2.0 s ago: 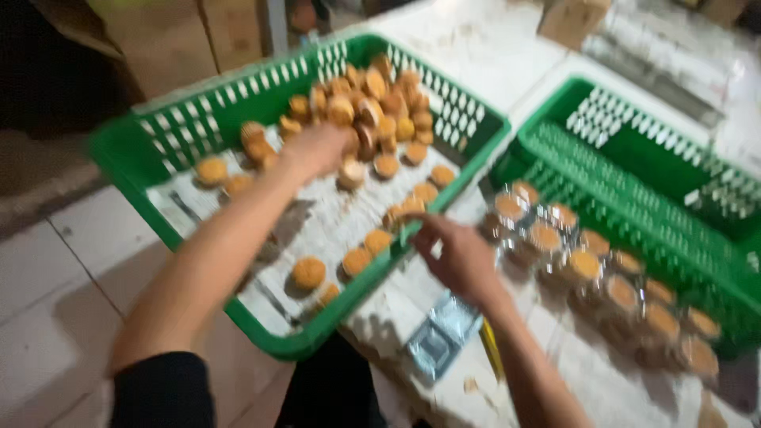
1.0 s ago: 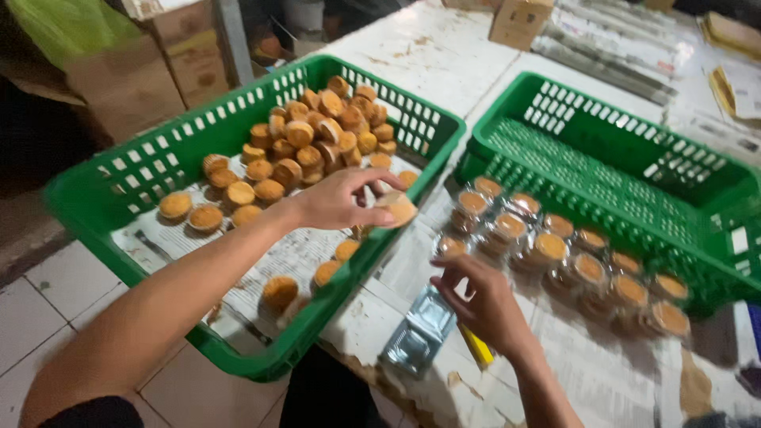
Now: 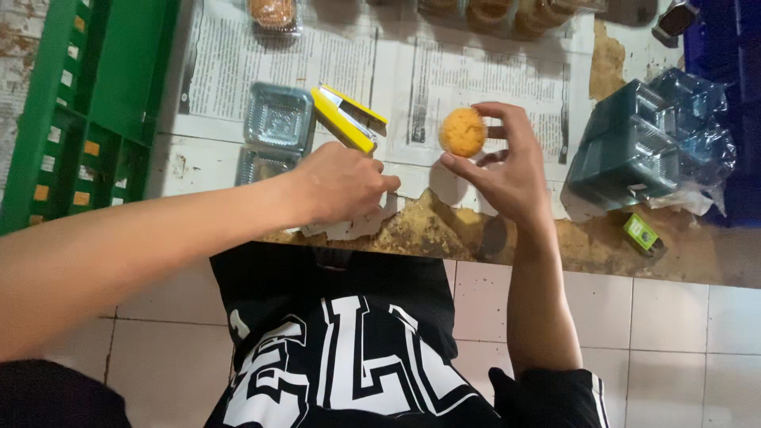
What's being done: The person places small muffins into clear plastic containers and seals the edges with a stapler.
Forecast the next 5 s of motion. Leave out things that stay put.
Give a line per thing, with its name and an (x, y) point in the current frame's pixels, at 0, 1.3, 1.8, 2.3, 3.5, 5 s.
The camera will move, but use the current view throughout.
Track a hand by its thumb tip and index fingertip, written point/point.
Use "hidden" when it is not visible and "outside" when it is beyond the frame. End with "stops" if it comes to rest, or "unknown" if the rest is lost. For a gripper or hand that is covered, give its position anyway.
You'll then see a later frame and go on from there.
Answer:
small muffin in paper liner: (463, 132) (316, 58) (310, 65) (277, 52) (256, 37) (281, 76)
clear plastic clamshell container: hidden (249, 37) (278, 65) (247, 50) (224, 16) (260, 65)
left hand: (374, 202)/(380, 187) (223, 9)/outside (239, 13)/(299, 12) (237, 35)/outside (235, 50)/outside (251, 77)/outside
right hand: (444, 159)/(477, 105) (307, 117)/(298, 5) (321, 109)/outside (311, 66)/outside (262, 99)/outside (293, 25)/(305, 32)

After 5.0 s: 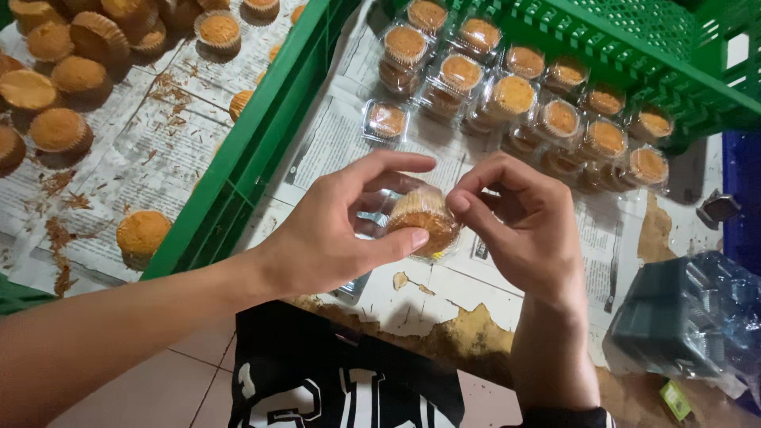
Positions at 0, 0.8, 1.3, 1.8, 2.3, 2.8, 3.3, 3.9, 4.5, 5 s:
small muffin in paper liner: (422, 221) (411, 208) (408, 221) (406, 241) (402, 243) (403, 230) (422, 243) (426, 246) (411, 235) (410, 228)
clear plastic clamshell container: (419, 219) (412, 206) (411, 223) (409, 236) (405, 239) (405, 226) (424, 242) (426, 245) (411, 234) (412, 229)
yellow stapler: (438, 251) (427, 240) (552, 142) (637, 196) (536, 213) (544, 202) (558, 215) (556, 220) (536, 198) (602, 233)
left hand: (423, 239)/(435, 168) (411, 209)/(417, 172) (422, 254)/(431, 205) (412, 252)/(430, 208) (410, 250)/(432, 206) (410, 224)/(422, 190) (413, 228)/(425, 216) (407, 236)/(401, 227) (400, 222)/(390, 216) (399, 236)/(389, 226)
right hand: (452, 196)/(457, 199) (440, 228)/(440, 219) (540, 174)/(524, 143) (666, 223)/(611, 135) (454, 232)/(471, 218) (456, 221)/(478, 195) (469, 223)/(481, 226) (465, 231)/(491, 225) (453, 220)/(475, 203) (702, 266)/(590, 189)

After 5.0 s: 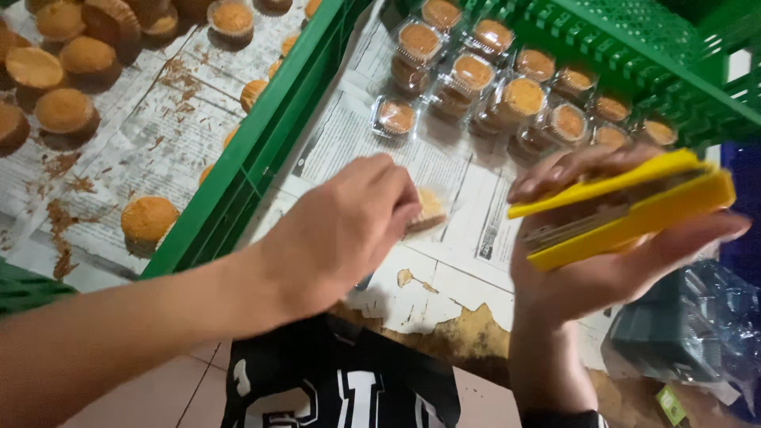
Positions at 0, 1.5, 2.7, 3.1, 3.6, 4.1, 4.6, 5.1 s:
small muffin in paper liner: (424, 210) hidden (441, 244) (442, 246) (452, 273) (452, 210) (452, 195) (455, 211)
clear plastic clamshell container: (427, 212) (453, 212) (441, 242) (441, 247) (452, 273) (452, 210) (452, 196) (455, 213)
yellow stapler: (624, 208) (533, 244) (507, 230) stops
left hand: (413, 219)/(404, 208) (448, 229)/(441, 232) (431, 204)/(425, 206) (434, 221)/(431, 218) (443, 264)/(436, 253) (445, 250)/(454, 204) (440, 228)/(449, 209) (442, 242)/(455, 215)
right hand: (723, 237)/(611, 168) (562, 282)/(518, 219) (478, 157)/(451, 151) (450, 260)/(450, 213) (466, 289)/(460, 241) (465, 240)/(487, 215) (468, 226)/(478, 224) (461, 231)/(458, 221)

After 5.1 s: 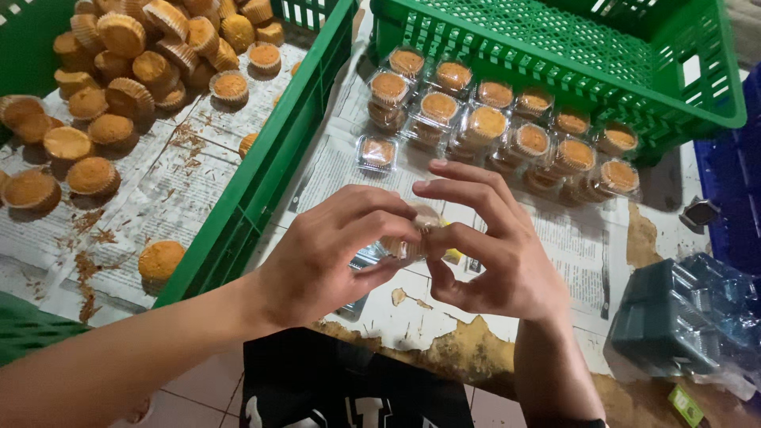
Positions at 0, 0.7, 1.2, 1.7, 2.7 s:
small muffin in paper liner: (416, 235) (418, 243) (408, 230) (422, 261) (422, 281)
clear plastic clamshell container: (416, 237) (417, 245) (408, 231) (422, 261) (422, 282)
left hand: (411, 264)/(412, 239) (410, 271)/(411, 251) (405, 256)/(396, 226) (409, 270)/(402, 262) (399, 292)/(392, 287)
right hand: (426, 252)/(419, 244) (424, 303)/(430, 268) (415, 256)/(427, 227) (414, 278)/(413, 252) (409, 298)/(414, 272)

